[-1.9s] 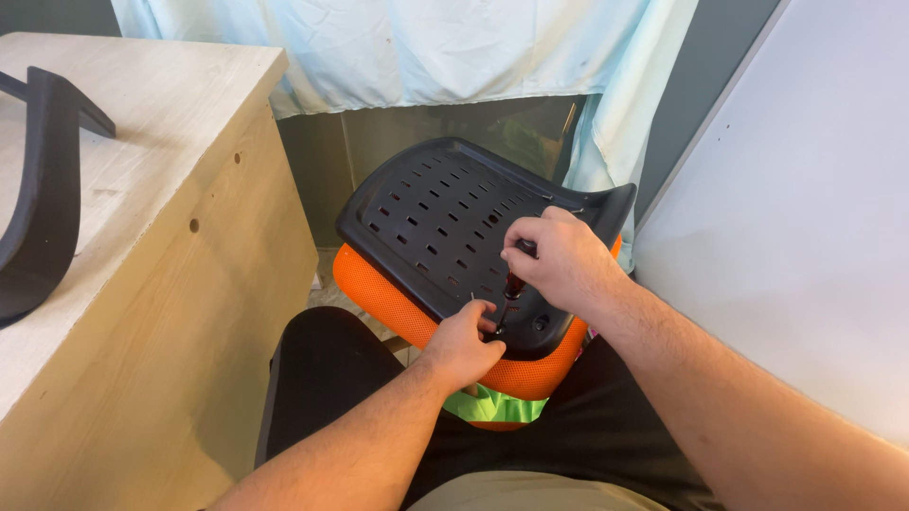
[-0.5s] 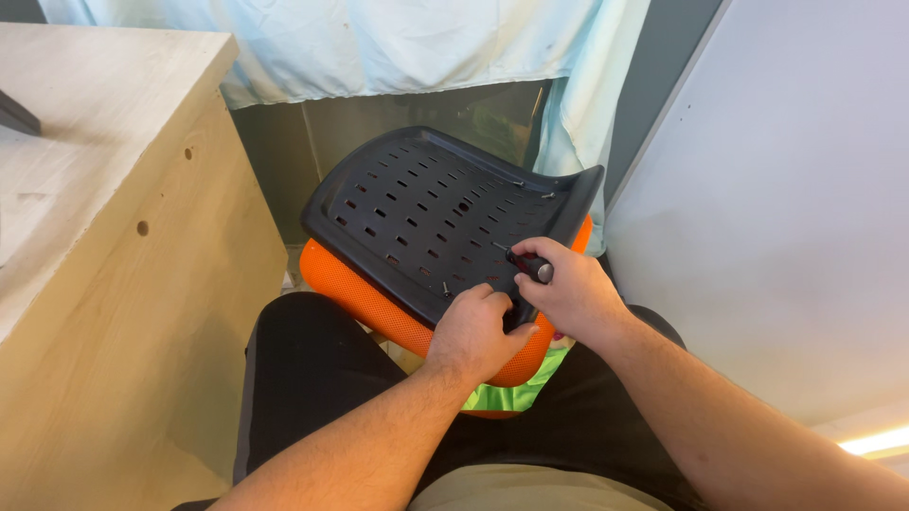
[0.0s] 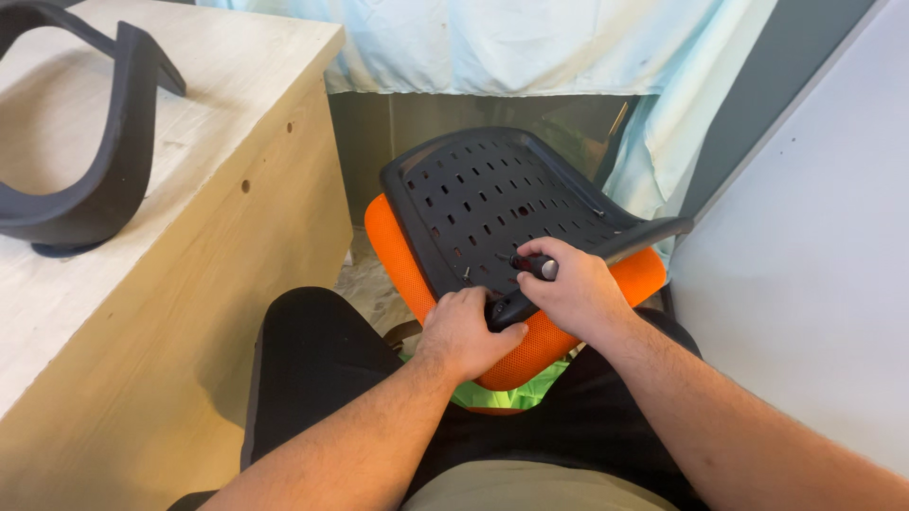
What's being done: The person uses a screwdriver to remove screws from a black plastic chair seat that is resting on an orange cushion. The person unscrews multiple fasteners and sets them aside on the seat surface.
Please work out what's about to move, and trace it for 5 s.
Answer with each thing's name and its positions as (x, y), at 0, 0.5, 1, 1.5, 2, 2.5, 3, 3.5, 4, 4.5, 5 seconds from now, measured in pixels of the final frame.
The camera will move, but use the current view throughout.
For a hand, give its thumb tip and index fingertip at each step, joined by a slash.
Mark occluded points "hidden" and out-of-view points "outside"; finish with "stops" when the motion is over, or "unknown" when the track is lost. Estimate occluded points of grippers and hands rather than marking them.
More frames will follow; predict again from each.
red and black screwdriver: (531, 264) (536, 265) (556, 263) (551, 260) (511, 254) (560, 250) (583, 251) (536, 253) (577, 258) (555, 256) (559, 257)
black perforated plastic chair seat: (506, 216) (506, 216) (504, 213) (495, 209) (508, 208) (487, 205) (488, 210) (492, 196) (486, 196) (486, 195) (495, 196)
orange chair cushion: (508, 348) (507, 350) (522, 330) (524, 333) (506, 321) (530, 305) (546, 302) (499, 301) (514, 296) (497, 306) (435, 272)
left hand: (521, 332)/(488, 306) (532, 339)/(500, 308) (529, 272)/(520, 273) (535, 303)/(532, 276) (468, 289)/(471, 267) (514, 290)/(522, 253) (525, 299)/(539, 256) (457, 280)/(473, 240) (499, 305)/(513, 254) (474, 301)/(481, 251) (491, 281)/(465, 248)
right hand: (522, 278)/(524, 255) (526, 276)/(530, 252) (541, 272)/(544, 240) (544, 276)/(548, 254) (504, 270)/(505, 240) (556, 272)/(555, 242) (587, 275)/(578, 240) (539, 278)/(527, 242) (575, 278)/(573, 243) (556, 277)/(549, 242) (552, 272)/(557, 246)

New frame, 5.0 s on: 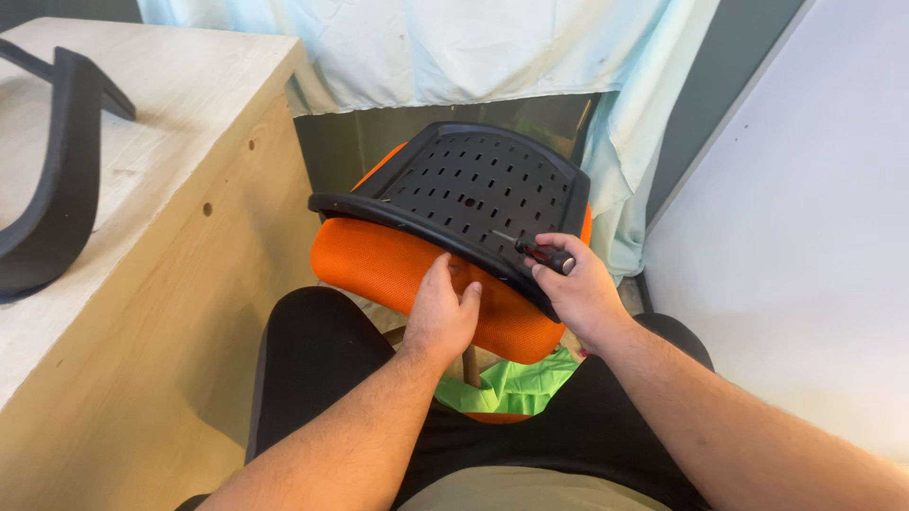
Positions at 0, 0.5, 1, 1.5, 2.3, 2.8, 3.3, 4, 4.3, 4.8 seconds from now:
red and black screwdriver: (541, 254) (550, 271) (527, 274) (521, 284) (537, 298) (519, 276) (472, 277) stops
orange chair cushion: (419, 281) (436, 268) (406, 259) (401, 277) (390, 263) stops
left hand: (476, 283)/(448, 252) (506, 257)/(492, 265) (463, 258)/(436, 261) (489, 302)/(453, 291) (486, 295)/(451, 288) (496, 288)/(501, 239) (475, 268)/(469, 253) (485, 266)/(473, 254) stops
right hand: (536, 270)/(538, 243) (545, 285)/(544, 261) (521, 282)/(520, 262) (511, 298)/(514, 272) (528, 308)/(528, 285) (510, 292)/(504, 265) (513, 306)/(506, 289) (530, 313)/(514, 288) (532, 316)/(514, 286) (527, 309)/(512, 284)

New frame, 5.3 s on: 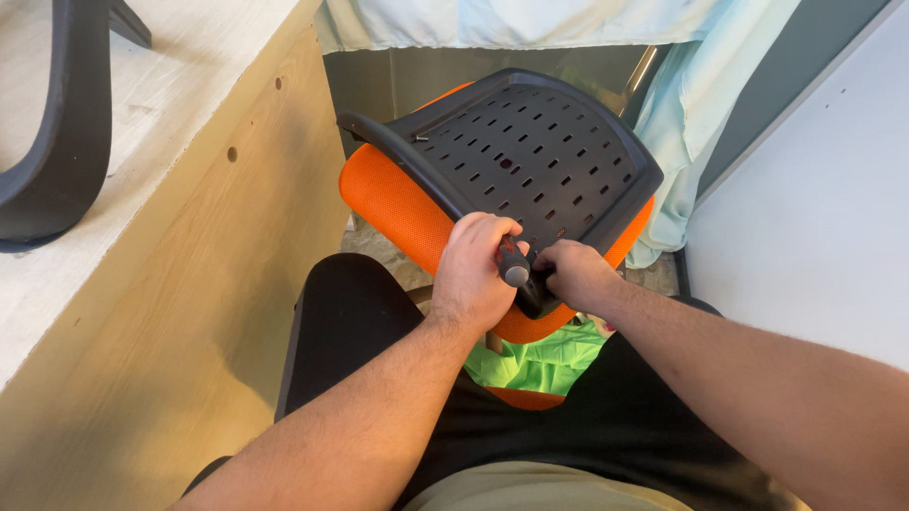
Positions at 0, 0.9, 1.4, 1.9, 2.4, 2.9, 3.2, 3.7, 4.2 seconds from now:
red and black screwdriver: (510, 261) (507, 262) (499, 268) (502, 278) (496, 278) (509, 283) (538, 266) (590, 227) (594, 219)
left hand: (524, 247)/(512, 234) (516, 247)/(513, 224) (512, 252)/(506, 227) (507, 267)/(509, 235) (505, 264)/(506, 237) (501, 286)/(510, 234) (519, 270)/(530, 234) (544, 295)/(526, 283) (520, 285)/(511, 275)
right hand: (553, 282)/(540, 270) (546, 285)/(541, 278) (539, 280)/(535, 268) (539, 286)/(533, 278) (525, 273)/(542, 284) (544, 262)/(530, 240) (553, 273)/(521, 235) (587, 225)/(585, 209) (602, 205)/(624, 156)

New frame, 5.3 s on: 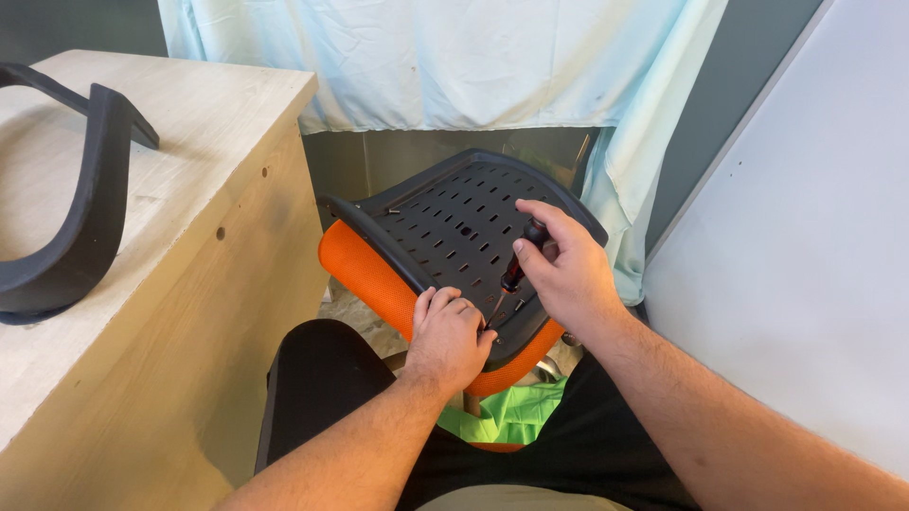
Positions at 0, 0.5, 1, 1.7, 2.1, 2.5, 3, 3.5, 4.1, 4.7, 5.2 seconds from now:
right hand: (526, 252)/(527, 214) (527, 243)/(515, 190) (520, 244)/(517, 199) (518, 244)/(509, 202) (518, 245)/(512, 202) (507, 245)/(506, 199) (511, 260)/(509, 206) (519, 239)/(509, 193) (520, 249)/(515, 218) (519, 243)/(511, 209) (512, 251)/(506, 218)

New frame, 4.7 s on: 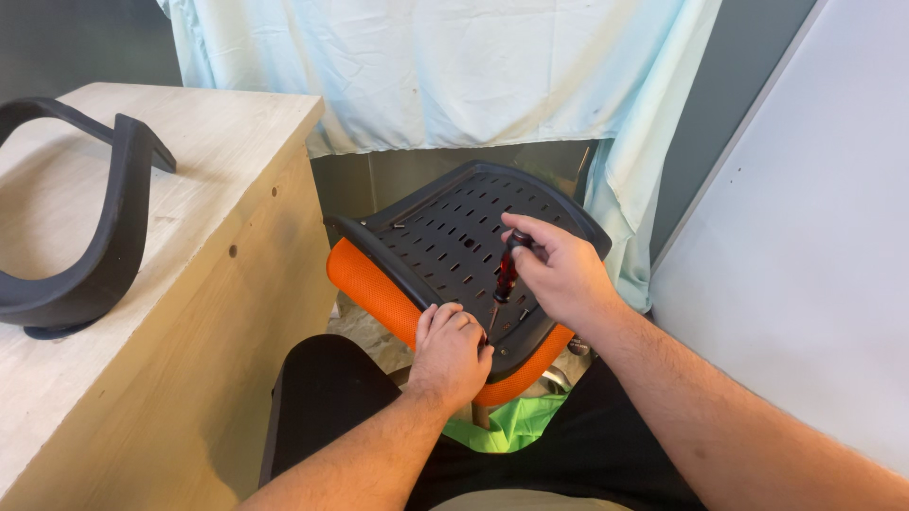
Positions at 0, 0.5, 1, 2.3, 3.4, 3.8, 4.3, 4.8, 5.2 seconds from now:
red and black screwdriver: (507, 271) (505, 276) (512, 265) (520, 259) (519, 255) (519, 257) (517, 262) (513, 266) (504, 264)
orange chair cushion: (398, 307) (398, 307) (398, 307) (398, 307) (417, 312) (417, 313) (418, 320) (393, 313) (393, 313)
left hand: (487, 349)/(480, 337) (489, 346)/(486, 332) (470, 315)/(433, 282) (464, 286)/(453, 289) (431, 327)/(383, 323) (431, 332)/(380, 327) (429, 332)/(381, 326) (448, 300)/(445, 301) (470, 318)/(444, 305)
right hand: (515, 249)/(506, 217) (508, 257)/(502, 226) (511, 268)/(508, 215) (521, 258)/(522, 217) (519, 250)/(519, 203) (518, 250)/(516, 202) (518, 255)/(516, 209) (511, 257)/(507, 211) (509, 247)/(500, 207)

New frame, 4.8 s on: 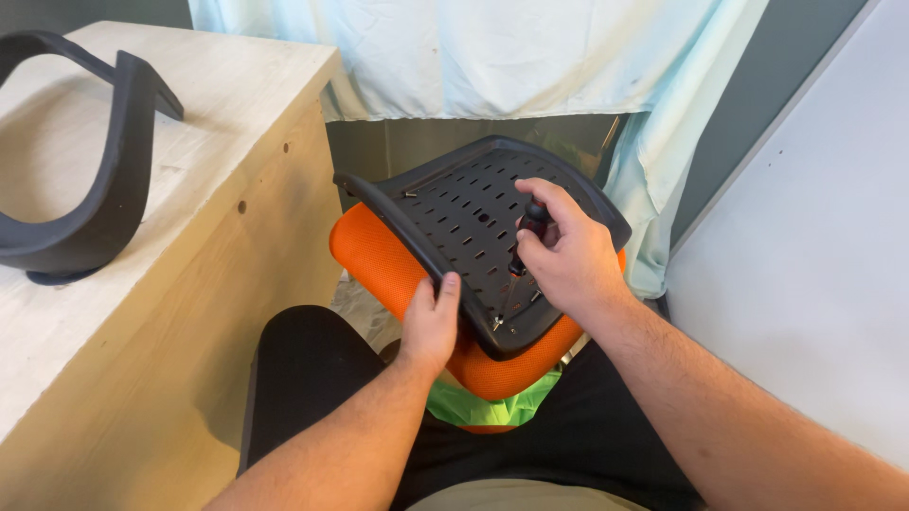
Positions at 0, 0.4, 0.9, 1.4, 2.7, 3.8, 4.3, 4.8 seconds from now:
left hand: (453, 276)/(449, 277) (475, 296)/(448, 282) (469, 284)/(436, 273) (518, 292)/(505, 277) (514, 278)/(516, 262) (514, 273)/(520, 270) (509, 278)/(515, 272) (518, 281)/(517, 263)
right hand: (522, 235)/(521, 185) (521, 223)/(514, 180) (515, 233)/(519, 185) (527, 220)/(516, 191) (550, 209)/(528, 207) (556, 216)/(530, 205) (546, 216)/(525, 204) (533, 216)/(525, 207)

